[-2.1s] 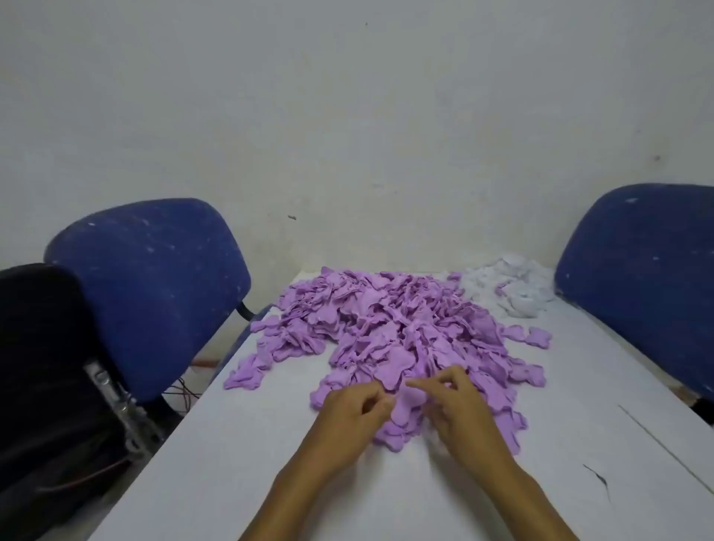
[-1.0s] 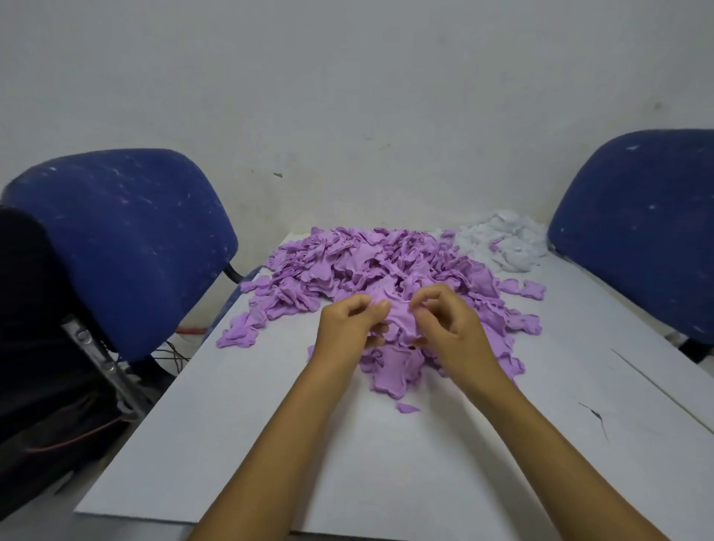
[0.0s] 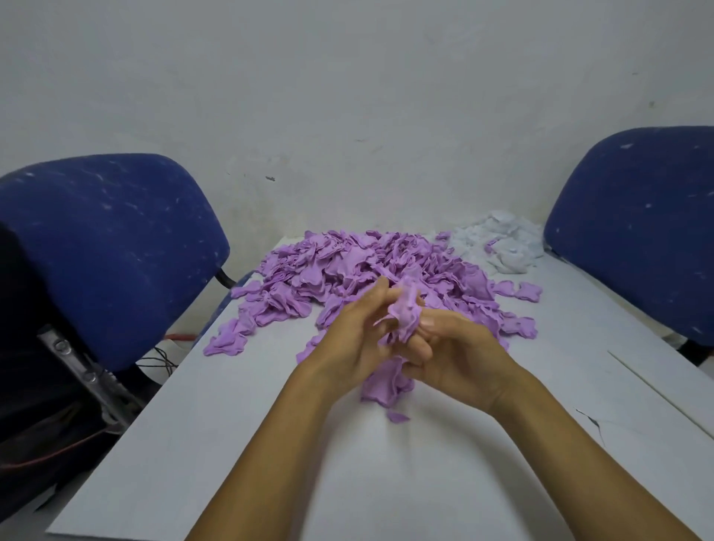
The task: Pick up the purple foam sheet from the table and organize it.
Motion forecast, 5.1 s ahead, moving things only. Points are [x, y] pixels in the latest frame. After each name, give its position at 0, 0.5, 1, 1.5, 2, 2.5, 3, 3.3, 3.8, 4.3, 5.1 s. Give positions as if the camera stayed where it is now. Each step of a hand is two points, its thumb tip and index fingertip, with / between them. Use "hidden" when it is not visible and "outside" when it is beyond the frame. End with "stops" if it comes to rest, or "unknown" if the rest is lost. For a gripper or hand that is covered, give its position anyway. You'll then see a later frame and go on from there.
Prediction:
purple bow-shaped foam piece: [405, 310] [390, 313] [409, 295] [437, 305] [434, 317] [409, 301] [396, 320] [425, 304] [424, 294] [445, 293] [426, 298]
left hand: [396, 284]/[422, 297] [384, 295]/[384, 306] [397, 289]/[398, 301] [434, 303]/[431, 315] [417, 305]/[422, 295] [393, 289]/[395, 295] [386, 294]/[386, 300] [417, 293]/[425, 292] [416, 293]/[415, 301] [452, 293]/[453, 302] [408, 272]/[402, 274]
right hand: [412, 329]/[402, 336] [393, 338]/[388, 330] [409, 312]/[414, 325] [444, 312]/[441, 316] [419, 312]/[432, 308] [416, 307]/[406, 287] [410, 331]/[408, 347] [432, 319]/[405, 310] [425, 305]/[434, 318] [452, 295]/[457, 307] [439, 285]/[428, 267]

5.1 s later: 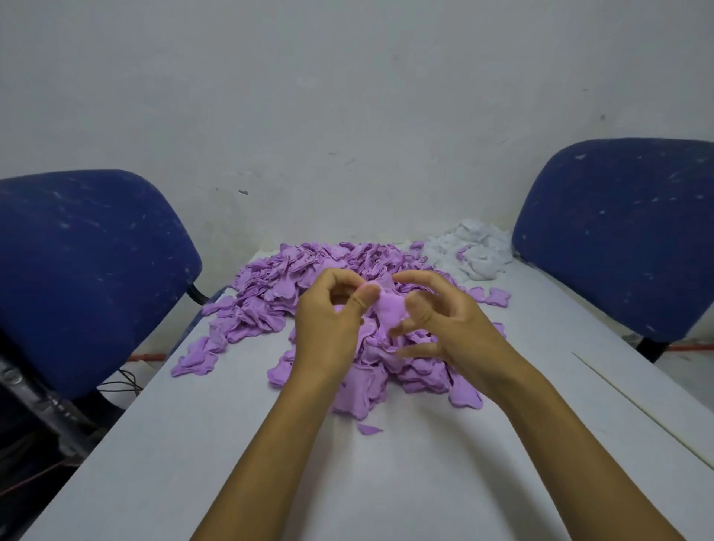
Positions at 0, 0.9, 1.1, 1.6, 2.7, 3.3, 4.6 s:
purple bow-shaped foam piece: [389, 309] [389, 310] [388, 321] [387, 318] [394, 304] [398, 297] [382, 303]
left hand: [372, 284]/[365, 286] [396, 314]/[400, 321] [397, 333]/[398, 334] [393, 325]/[401, 322] [390, 335]/[403, 326] [385, 341]/[402, 319] [379, 310]/[374, 295]
right hand: [400, 296]/[391, 278] [388, 315]/[401, 301] [386, 326]/[395, 311] [395, 313]/[394, 307] [395, 299]/[386, 295] [403, 291]/[392, 289] [391, 301]/[386, 299]

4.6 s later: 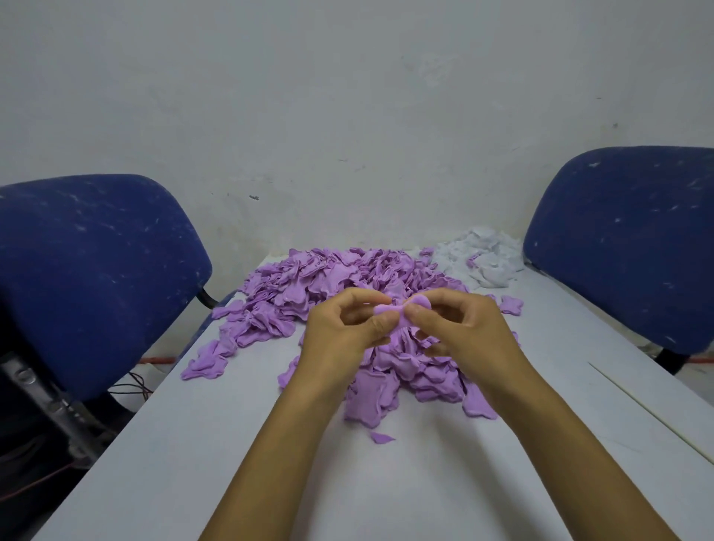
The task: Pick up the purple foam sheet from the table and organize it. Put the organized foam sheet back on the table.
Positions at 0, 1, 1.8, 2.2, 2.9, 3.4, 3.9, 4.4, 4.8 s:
purple bow-shaped foam piece: [402, 307] [393, 489] stops
purple bow-shaped foam piece: [371, 398] [368, 401] [363, 360] [370, 367] [388, 345] [389, 337] [417, 301] [419, 312] [418, 303]
left hand: [395, 315]/[390, 300] [361, 388]/[365, 379] [360, 342]/[358, 348] [363, 343]/[360, 345] [390, 320]/[392, 326] [391, 334]/[391, 332] [418, 293]/[417, 301] [407, 297]/[407, 303] [406, 300]/[409, 310]
right hand: [407, 306]/[402, 304] [384, 389]/[381, 372] [376, 361]/[362, 347] [375, 367]/[379, 386] [393, 356]/[385, 354] [390, 343]/[406, 358] [425, 303]/[430, 317] [425, 312]/[419, 317] [417, 313]/[421, 324]

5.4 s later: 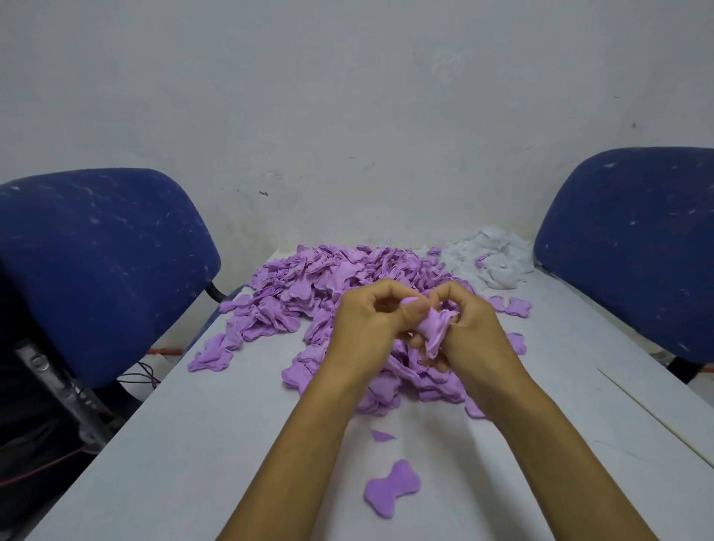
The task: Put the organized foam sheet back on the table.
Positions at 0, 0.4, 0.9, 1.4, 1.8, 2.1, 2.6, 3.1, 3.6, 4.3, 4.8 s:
purple bow-shaped foam piece: [430, 321] [398, 311] [378, 342] [384, 311] [431, 302] [454, 310] [423, 325] [402, 296] [412, 315] [409, 293] [415, 432]
left hand: [422, 303]/[426, 304] [384, 290]/[380, 303] [386, 306]/[379, 296] [393, 301]/[389, 307] [431, 311]/[422, 319] [442, 298]/[445, 306] [411, 310]/[408, 294] [417, 314]/[417, 301] [425, 314]/[407, 327] [394, 286]/[396, 286] [378, 324]/[386, 332]
right hand: [410, 304]/[426, 314] [391, 327]/[387, 287] [386, 351]/[384, 372] [387, 329]/[386, 329] [439, 308]/[449, 318] [434, 309]/[441, 314] [407, 326]/[404, 307] [406, 298]/[407, 292] [423, 289]/[426, 294] [423, 284]/[418, 285] [413, 328]/[411, 329]

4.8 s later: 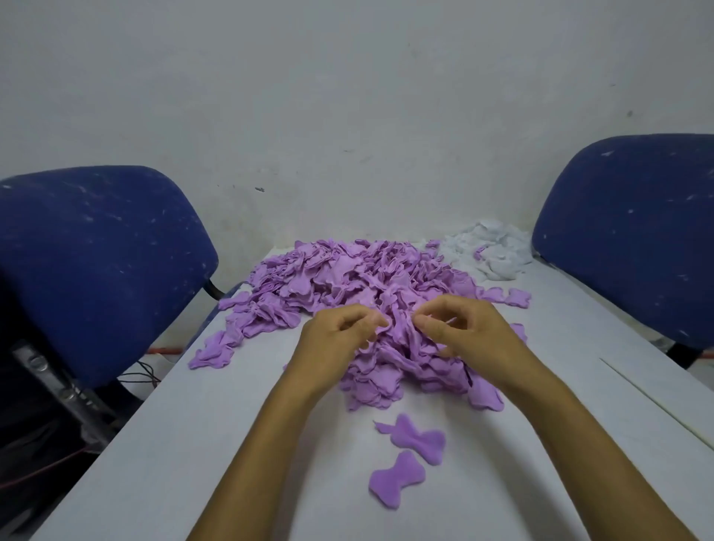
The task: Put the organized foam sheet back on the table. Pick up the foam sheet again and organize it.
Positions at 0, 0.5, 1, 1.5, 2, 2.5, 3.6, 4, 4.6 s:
purple bow-shaped foam piece: hidden [400, 345] [378, 324] [376, 354] [384, 311] [400, 298] [404, 306] [400, 303] [401, 315]
left hand: [380, 316]/[388, 324] [401, 349]/[401, 346] [384, 320]/[376, 325] [387, 322]/[382, 325] [390, 296]/[387, 307] [396, 291]/[393, 304] [397, 300]/[396, 301] [382, 279]/[384, 292] [391, 303]/[391, 298]
right hand: [415, 319]/[413, 320] [406, 346]/[407, 349] [403, 340]/[385, 333] [397, 382]/[387, 388] [387, 343]/[371, 323] [403, 316]/[402, 317] [407, 313]/[400, 294] [403, 304]/[411, 294] [412, 300]/[413, 290]

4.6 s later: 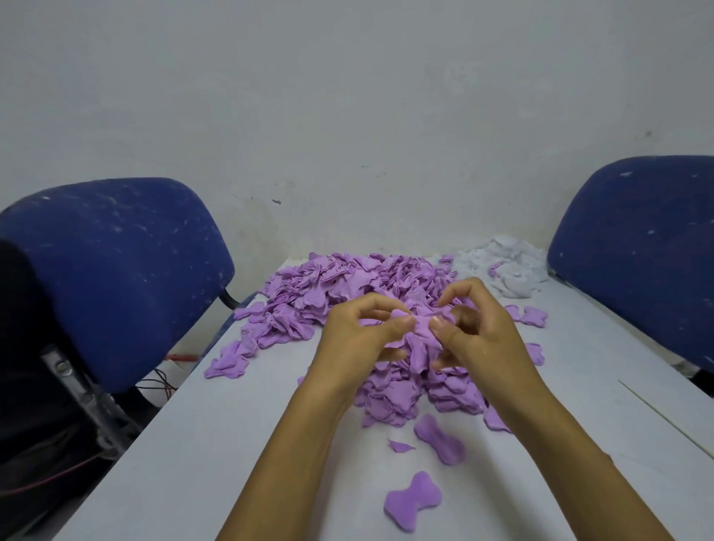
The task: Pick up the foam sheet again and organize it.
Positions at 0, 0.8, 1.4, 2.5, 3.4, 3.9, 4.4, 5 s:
purple bow-shaped foam piece: [421, 334] [411, 348] [414, 325] [426, 322] [432, 321] [430, 306] [428, 305] [418, 453]
left hand: [411, 321]/[411, 316] [393, 316]/[410, 312] [416, 317]/[420, 312] [408, 303]/[412, 303] [428, 283]/[416, 304] [421, 303]/[416, 290] [414, 298]/[416, 294] [361, 301]/[377, 310]
right hand: [432, 318]/[433, 309] [421, 373]/[397, 379] [414, 340]/[408, 333] [429, 320]/[417, 321] [447, 299]/[445, 302] [441, 297]/[435, 298] [443, 299]/[435, 297] [435, 322]/[431, 330]

